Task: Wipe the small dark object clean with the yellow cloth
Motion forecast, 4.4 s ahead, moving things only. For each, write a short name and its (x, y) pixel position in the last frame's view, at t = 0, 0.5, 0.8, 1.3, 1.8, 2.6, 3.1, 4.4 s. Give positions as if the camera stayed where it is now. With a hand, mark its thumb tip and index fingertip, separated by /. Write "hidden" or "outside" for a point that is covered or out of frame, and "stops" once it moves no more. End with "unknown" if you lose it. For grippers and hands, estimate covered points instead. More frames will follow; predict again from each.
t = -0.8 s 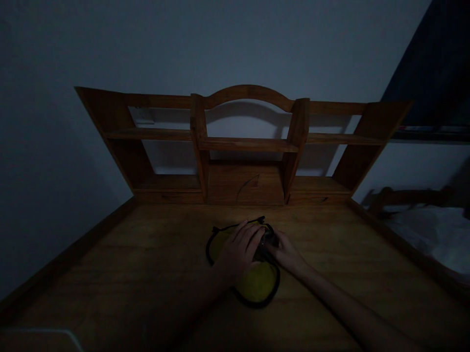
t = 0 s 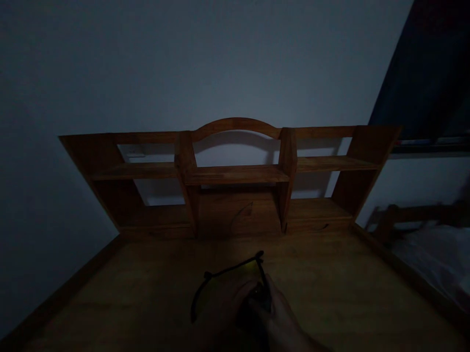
small round dark glass dish: (252, 305) (252, 297) (249, 295) (233, 282) (229, 277) (231, 283) (224, 273) (225, 280)
yellow cloth with black trim: (231, 289) (231, 285) (231, 294) (229, 317) (227, 319) (231, 323) (231, 316) (233, 290)
left hand: (246, 316)/(254, 285) (251, 322)/(254, 282) (251, 325)/(250, 277) (236, 296)/(231, 262) (235, 290)/(224, 259) (238, 298)/(227, 262) (229, 280)/(221, 256) (219, 281)/(224, 260)
right hand: (253, 301)/(254, 274) (253, 300)/(253, 275) (252, 295)/(251, 275) (242, 279)/(238, 268) (243, 282)/(235, 271) (245, 281)/(240, 270) (241, 288)/(240, 274) (227, 313)/(223, 276)

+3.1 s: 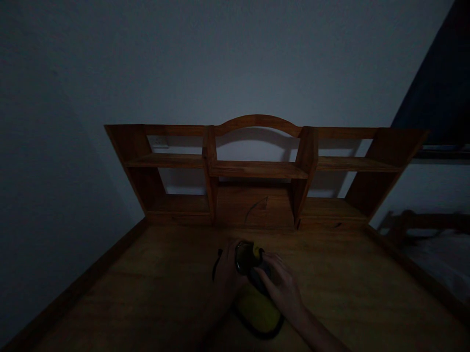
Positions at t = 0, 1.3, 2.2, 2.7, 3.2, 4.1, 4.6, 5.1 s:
yellow cloth with black trim: (253, 293) (255, 272) (250, 270) (251, 271) (252, 273) (252, 269) (268, 271) (255, 270)
right hand: (261, 272)/(261, 259) (249, 290)/(246, 259) (250, 294)/(245, 259) (251, 293)/(244, 266) (241, 300)/(247, 256) (250, 288)/(247, 256) (290, 245)/(281, 241) (278, 248)/(267, 246)

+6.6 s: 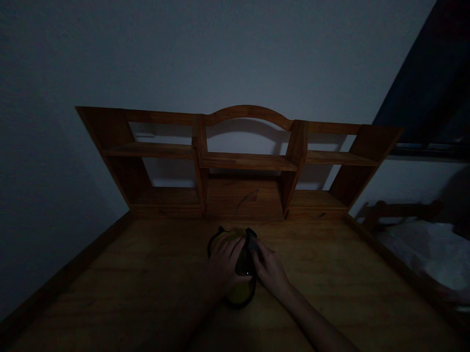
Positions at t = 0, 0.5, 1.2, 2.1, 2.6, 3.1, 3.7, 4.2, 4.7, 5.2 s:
small round dark glass dish: (245, 261) (244, 261) (244, 259) (243, 258) (244, 261) (245, 260) (238, 253) (243, 257) (247, 262) (248, 262)
left hand: (249, 270)/(246, 240) (251, 268)/(245, 241) (251, 269)/(250, 244) (252, 268)/(247, 245) (250, 269)/(247, 248) (248, 267)/(244, 245) (247, 264)/(235, 236) (249, 268)/(244, 238) (252, 270)/(252, 246) (255, 273)/(250, 243)

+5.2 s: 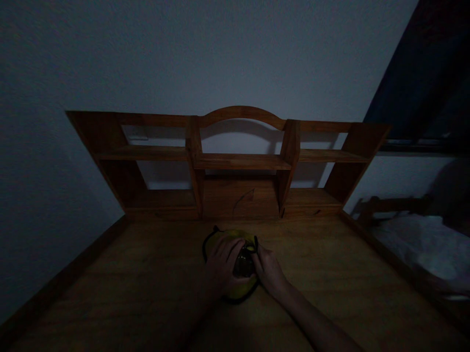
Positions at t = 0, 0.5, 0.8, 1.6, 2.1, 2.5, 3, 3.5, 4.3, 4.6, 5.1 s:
small round dark glass dish: (243, 261) (235, 248) (234, 244) (235, 246) (237, 248) (244, 261) (239, 250) (247, 258) (238, 248) (242, 252) (246, 256)
yellow cloth with black trim: (234, 269) (235, 270) (233, 268) (234, 262) (231, 258) (235, 262) (236, 263) (233, 260) (233, 257) (231, 260) (233, 264)
left hand: (251, 272)/(245, 242) (243, 258)/(230, 233) (242, 255)/(229, 232) (243, 260)/(232, 232) (241, 262)/(235, 234) (247, 273)/(247, 241) (247, 261)/(235, 233) (246, 269)/(249, 242) (246, 258)/(233, 232) (248, 262)/(240, 236) (243, 263)/(248, 243)
right hand: (253, 253)/(247, 243) (252, 243)/(245, 240) (247, 251)/(242, 244) (250, 246)/(244, 238) (247, 248)/(243, 234) (251, 250)/(246, 240) (250, 243)/(246, 240) (254, 248)/(248, 241) (249, 247)/(246, 237) (248, 259)/(245, 240) (250, 249)/(245, 244)

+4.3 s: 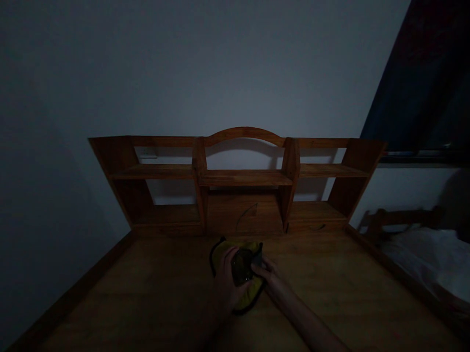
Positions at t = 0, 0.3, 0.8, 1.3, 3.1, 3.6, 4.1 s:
small round dark glass dish: (242, 267) (246, 271) (250, 276) (240, 263) (300, 242) (309, 234) (309, 235)
yellow cloth with black trim: (237, 277) (235, 280) (237, 284) (238, 288) (337, 289) (346, 295) (346, 295)
left hand: (250, 278)/(237, 250) (252, 282)/(244, 254) (248, 283)/(252, 262) (249, 276)/(233, 249) (314, 254)/(293, 232) (319, 245)/(304, 229) (319, 246)/(301, 229)
right hand: (253, 266)/(250, 255) (252, 279)/(248, 258) (254, 268)/(249, 263) (259, 256)/(249, 256) (374, 288)/(378, 278) outside/(425, 341) outside

